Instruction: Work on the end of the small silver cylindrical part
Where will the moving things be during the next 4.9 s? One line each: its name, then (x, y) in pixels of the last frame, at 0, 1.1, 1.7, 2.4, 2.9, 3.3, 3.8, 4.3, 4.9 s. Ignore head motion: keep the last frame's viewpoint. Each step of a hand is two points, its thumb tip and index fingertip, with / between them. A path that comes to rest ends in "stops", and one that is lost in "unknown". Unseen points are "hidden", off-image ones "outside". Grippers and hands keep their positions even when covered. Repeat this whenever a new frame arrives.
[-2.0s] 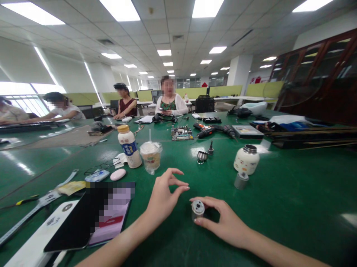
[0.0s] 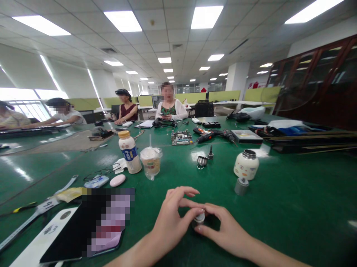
left hand: (199, 208)/(199, 195) (201, 211)/(199, 195) (200, 212)/(201, 192) (198, 206)/(196, 192) (186, 202)/(185, 190) (200, 209)/(198, 197) (196, 212)/(202, 196) (197, 210)/(197, 192) (180, 198)/(180, 187)

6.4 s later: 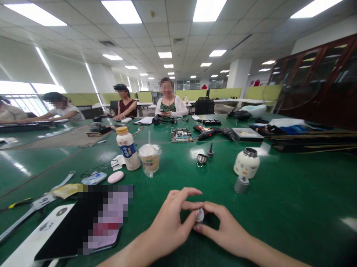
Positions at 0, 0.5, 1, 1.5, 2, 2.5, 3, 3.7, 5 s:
left hand: (197, 211)/(202, 193) (198, 211)/(201, 199) (182, 198)/(180, 187) (197, 207)/(192, 189) (197, 212)/(200, 191) (197, 210)/(199, 195) (197, 209)/(200, 196) (181, 201)/(180, 188) (200, 211)/(202, 207)
right hand: (194, 227)/(194, 217) (195, 227)/(190, 210) (194, 228)/(189, 206) (195, 228)/(189, 208) (194, 226)/(192, 216) (195, 227)/(188, 206) (195, 227)/(190, 210) stops

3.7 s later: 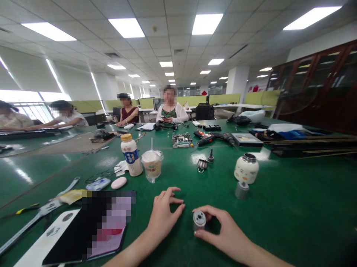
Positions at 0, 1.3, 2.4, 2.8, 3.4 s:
left hand: (182, 207)/(181, 193) (200, 216)/(202, 212) (197, 206)/(199, 198) (185, 207)/(185, 195) (202, 215)/(200, 204)

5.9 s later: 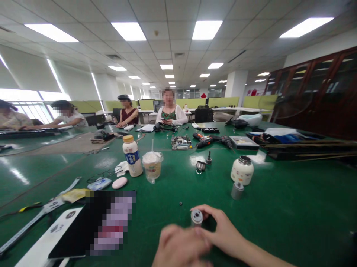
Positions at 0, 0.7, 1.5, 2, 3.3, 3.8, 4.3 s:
right hand: (193, 232)/(190, 215) (192, 231)/(189, 216) (194, 231)/(191, 213) (193, 232)/(190, 215) (193, 230)/(198, 223) stops

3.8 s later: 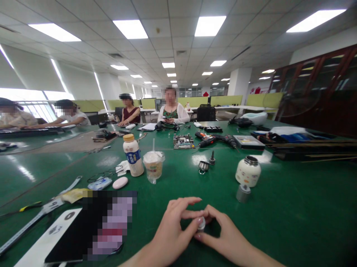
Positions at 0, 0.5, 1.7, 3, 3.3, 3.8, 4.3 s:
left hand: (199, 219)/(201, 201) (196, 216)/(200, 203) (187, 208)/(191, 197) (203, 237)/(197, 225) (202, 237)/(198, 225) (201, 236)/(199, 223) (202, 237)/(197, 225)
right hand: (197, 234)/(200, 225) (196, 234)/(201, 226) (201, 213)/(194, 201) (200, 215)/(197, 215) (200, 217)/(197, 217) (204, 223)/(199, 219) (217, 209)/(218, 232)

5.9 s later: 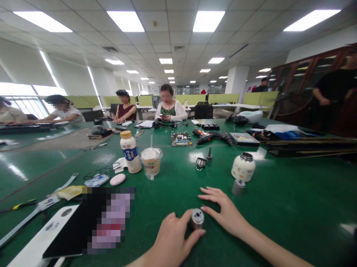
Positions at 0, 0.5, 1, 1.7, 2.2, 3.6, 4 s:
right hand: (202, 206)/(198, 199) (197, 211)/(194, 208) (201, 206)/(200, 203) (198, 208)/(196, 213) (203, 205)/(199, 198) (200, 207)/(203, 202) (197, 213)/(198, 211)

